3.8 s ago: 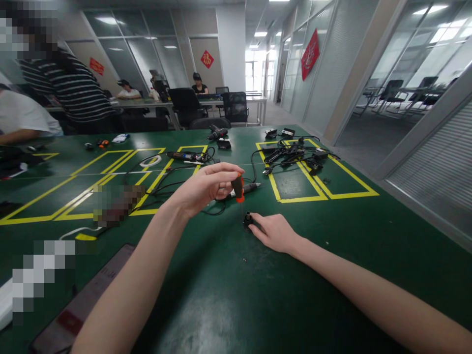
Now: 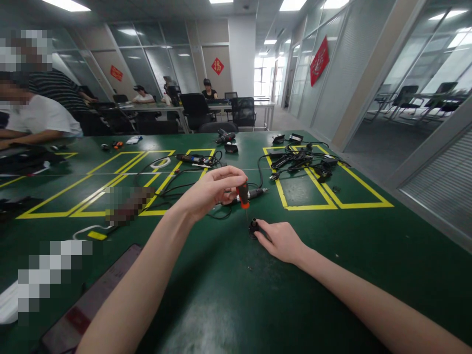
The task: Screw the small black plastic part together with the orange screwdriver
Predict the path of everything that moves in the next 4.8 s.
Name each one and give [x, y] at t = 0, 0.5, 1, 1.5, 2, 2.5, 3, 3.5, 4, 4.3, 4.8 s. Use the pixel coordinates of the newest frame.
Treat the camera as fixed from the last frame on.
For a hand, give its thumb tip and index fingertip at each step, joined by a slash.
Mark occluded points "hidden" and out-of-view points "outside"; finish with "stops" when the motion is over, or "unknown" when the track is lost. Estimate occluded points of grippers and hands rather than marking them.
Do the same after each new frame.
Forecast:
left hand: [248, 180]/[244, 181] [252, 181]/[237, 188] [250, 194]/[254, 185] [258, 196]/[253, 190] [253, 195]/[260, 186] [249, 198]/[262, 190] [249, 201]/[263, 190] [249, 201]/[264, 188] [247, 196]/[258, 191] stops

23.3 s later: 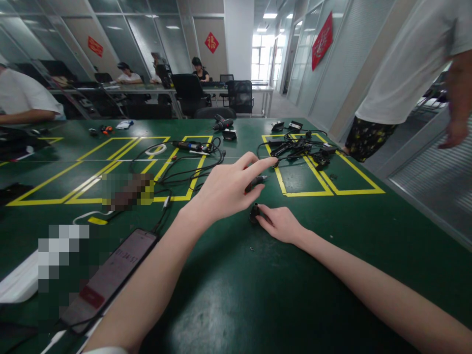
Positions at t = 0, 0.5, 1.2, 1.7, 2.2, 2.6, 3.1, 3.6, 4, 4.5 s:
orange and black screwdriver: [249, 188] [249, 189] [248, 188] [247, 190] [249, 190] [240, 183] [219, 221] hidden hidden hidden
small black plastic part: [255, 212] [255, 212] [256, 212] [255, 212] [255, 212] [257, 213] [261, 215] [264, 231] [275, 229] [281, 233]
left hand: [255, 183]/[275, 162] [251, 185]/[275, 162] [255, 184]/[273, 162] [252, 184]/[274, 162] [253, 186]/[274, 163] [242, 164]/[260, 149] [228, 215]/[240, 209] [239, 204]/[241, 205] stops
right hand: [257, 217]/[255, 209] [258, 216]/[255, 209] [257, 216]/[255, 209] [257, 217]/[255, 209] [257, 217]/[255, 210] [253, 220]/[256, 214] [259, 224]/[258, 218] [264, 246]/[273, 249] [259, 233]/[281, 233] [270, 232]/[296, 231]

